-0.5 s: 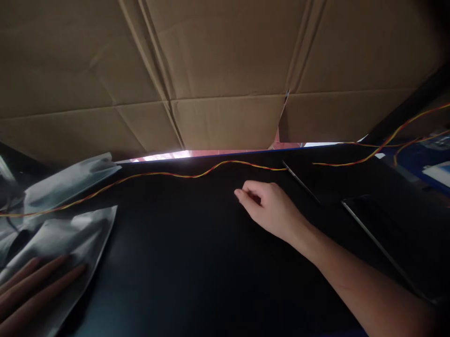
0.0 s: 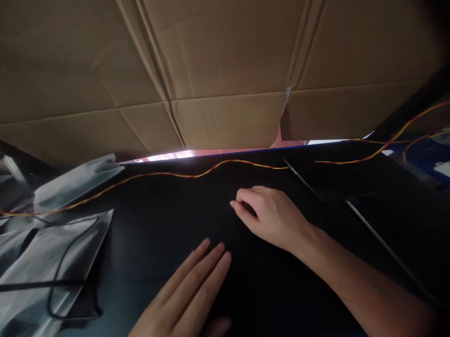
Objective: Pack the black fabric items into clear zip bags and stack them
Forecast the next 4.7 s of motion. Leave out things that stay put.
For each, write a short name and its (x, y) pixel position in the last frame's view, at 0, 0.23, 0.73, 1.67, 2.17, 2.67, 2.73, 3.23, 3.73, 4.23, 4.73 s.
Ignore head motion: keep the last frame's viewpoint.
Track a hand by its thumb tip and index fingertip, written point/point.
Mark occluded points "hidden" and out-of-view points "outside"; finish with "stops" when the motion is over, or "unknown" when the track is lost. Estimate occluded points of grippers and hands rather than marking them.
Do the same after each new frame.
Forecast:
clear zip bag containing black fabric: (56, 267) (56, 267) (56, 267) (56, 267) (137, 257) (191, 251) (196, 250) (181, 230) (189, 224) (188, 245) (208, 258)
left hand: (218, 289)/(228, 242) (229, 228)/(226, 193) (223, 229)/(224, 192) (190, 209)/(194, 187) unknown
right hand: (235, 201)/(243, 212) (229, 213)/(225, 192) (224, 227)/(223, 192) (222, 230)/(223, 193) (222, 231)/(221, 194) (225, 232)/(222, 194) (227, 230)/(222, 195) (219, 248)/(217, 252) (206, 246)/(208, 252) (219, 225)/(222, 236) (239, 200)/(232, 199)

